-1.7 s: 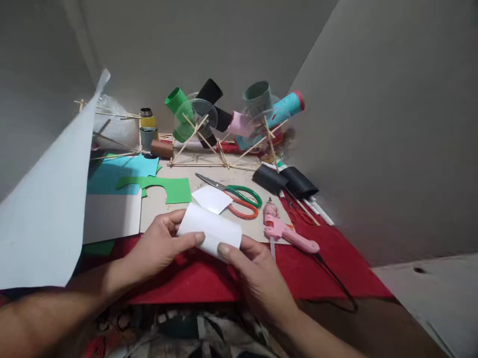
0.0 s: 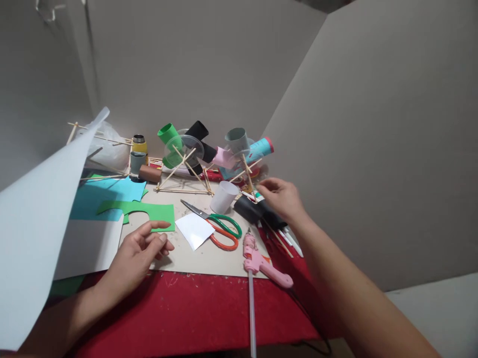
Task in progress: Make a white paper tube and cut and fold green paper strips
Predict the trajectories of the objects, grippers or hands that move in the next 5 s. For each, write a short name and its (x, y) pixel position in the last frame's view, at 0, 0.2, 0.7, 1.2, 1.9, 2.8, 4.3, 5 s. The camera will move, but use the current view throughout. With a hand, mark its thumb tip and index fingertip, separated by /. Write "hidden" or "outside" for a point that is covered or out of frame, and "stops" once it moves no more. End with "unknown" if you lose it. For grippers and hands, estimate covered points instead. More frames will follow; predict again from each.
white paper tube: (224, 197) (224, 197) (224, 197) (224, 197) (224, 197) (224, 197) (229, 210) (232, 282)
left hand: (169, 232)/(170, 227) (172, 233)/(172, 229) (174, 234)/(174, 231) (178, 239)/(177, 235) (176, 238)/(175, 232) (191, 196)/(196, 191) (247, 218)/(221, 170) (254, 298)/(238, 236)
right hand: (257, 186)/(254, 188) (244, 205)/(243, 192) (249, 199)/(247, 200) (253, 198)/(253, 201) (266, 201)/(261, 201) (266, 249)/(264, 258) (284, 277)/(274, 274) (265, 289)/(265, 293)

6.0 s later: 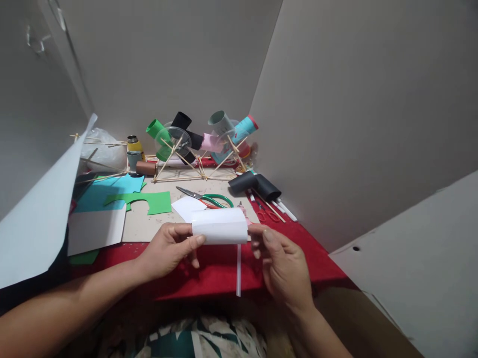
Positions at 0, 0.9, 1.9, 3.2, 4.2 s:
white paper tube: (220, 226) (223, 236) (236, 223) (191, 200) (198, 195)
left hand: (206, 239)/(209, 244) (207, 238)/(204, 257) (182, 208)/(188, 233) (167, 192)/(166, 190) (169, 189)/(167, 181)
right hand: (261, 230)/(247, 229) (243, 242)/(234, 236) (264, 220)/(254, 221) (184, 197)/(193, 201) (215, 175)/(218, 193)

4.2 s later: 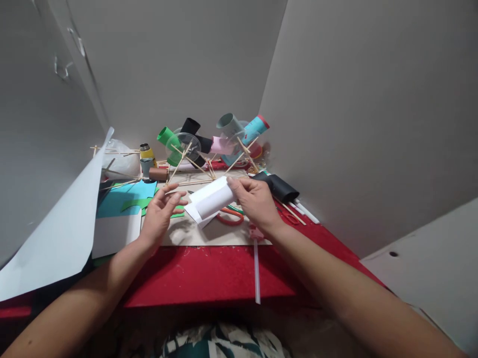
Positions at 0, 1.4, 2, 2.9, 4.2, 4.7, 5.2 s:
white paper tube: (211, 199) (182, 195) (181, 196) (176, 194) (187, 213) (186, 223) (187, 225)
scissors with green and orange handles: (230, 213) (230, 213) (212, 199) (231, 187) hidden hidden (163, 193)
left hand: (182, 194)/(180, 187) (174, 198)/(178, 195) (174, 201)/(179, 199) (170, 199)/(175, 197) (177, 219)/(152, 183) (181, 216)/(183, 208) (185, 220)/(188, 211)
right hand: (227, 178)/(231, 197) (261, 213)/(255, 216) (234, 214)/(232, 210) (240, 205)/(239, 201) (198, 212)/(214, 212) stops

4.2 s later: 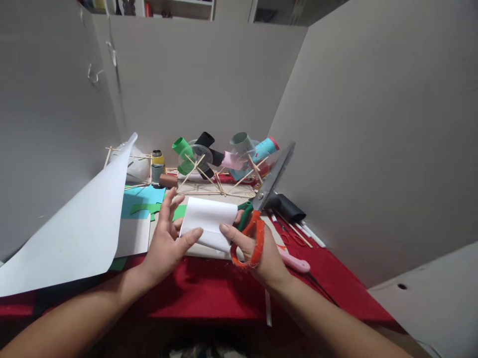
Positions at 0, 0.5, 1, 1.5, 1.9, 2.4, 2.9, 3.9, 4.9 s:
white paper tube: (209, 223) (206, 233) (206, 235) (167, 199) (160, 201) (167, 212) (167, 213) (174, 222) (177, 227)
scissors with green and orange handles: (256, 207) (247, 209) (246, 209) (262, 239) (250, 259) (245, 261) (249, 266) (249, 265) (245, 265)
left hand: (200, 228)/(174, 189) (203, 226)/(202, 217) (205, 229)/(205, 220) (162, 195)/(152, 180) (153, 199)/(137, 184) (164, 210)/(143, 191) (166, 212)/(146, 195) (172, 219)/(155, 204) (177, 225)/(163, 211)
right hand: (221, 224)/(235, 225) (220, 224)/(233, 227) (221, 221)/(234, 226) (250, 257)/(238, 254) (233, 288)/(243, 269) (229, 288)/(241, 269) (231, 292)/(258, 288) (230, 282)/(257, 283) (228, 282)/(253, 283)

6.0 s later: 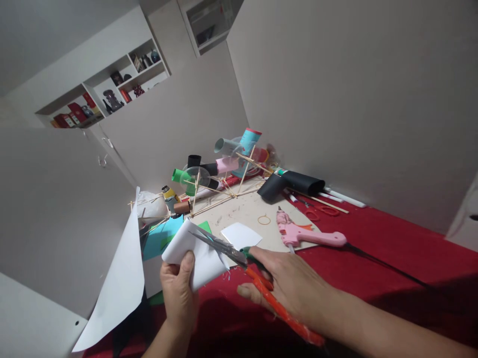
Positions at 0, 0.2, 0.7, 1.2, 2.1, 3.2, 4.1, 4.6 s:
white paper tube: (194, 255) (195, 254) (203, 258) (202, 257) (185, 246) (187, 248) (208, 236) (206, 230)
scissors with green and orange handles: (247, 263) (247, 261) (246, 258) (246, 261) (238, 212) (235, 211) stops
thin white paper trimming: (225, 266) (224, 266) (231, 265) (228, 265) (243, 248) (216, 299) hidden hidden
left hand: (188, 249)/(182, 240) (190, 249)/(185, 240) (197, 253)/(191, 244) (196, 253)/(190, 242) (176, 246)/(176, 238) (177, 249)/(179, 243) (189, 244)/(188, 230) (204, 248)/(195, 237)
right hand: (240, 286)/(263, 279) (239, 281)/(261, 276) (235, 277)/(258, 275) (235, 276)/(263, 280) (237, 214)/(245, 210) (237, 296)/(240, 302) (221, 242)/(223, 250) (215, 233)/(210, 234)

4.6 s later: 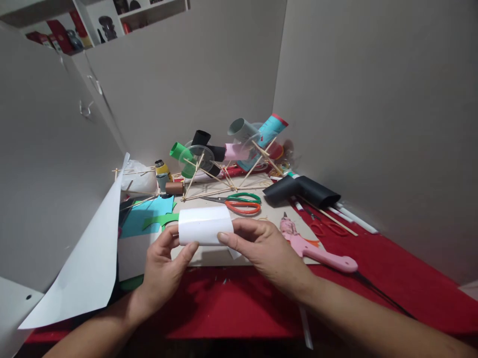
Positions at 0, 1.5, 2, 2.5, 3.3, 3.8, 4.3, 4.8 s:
white paper tube: (205, 226) (211, 239) (208, 243) (200, 235) (204, 242) (199, 241) (231, 222) (231, 232)
left hand: (198, 246)/(189, 230) (203, 243)/(209, 246) (204, 244)/(210, 242) (191, 229)/(198, 229) (198, 229)/(203, 233) (192, 226)/(200, 231) (189, 225)/(193, 237) (197, 231)/(198, 241)
right hand: (219, 234)/(210, 232) (222, 233)/(229, 257) (218, 246)/(214, 254) (238, 218)/(231, 231) (221, 242)/(211, 243) (219, 253)/(215, 255) (237, 216)/(241, 221) (232, 233)/(235, 237)

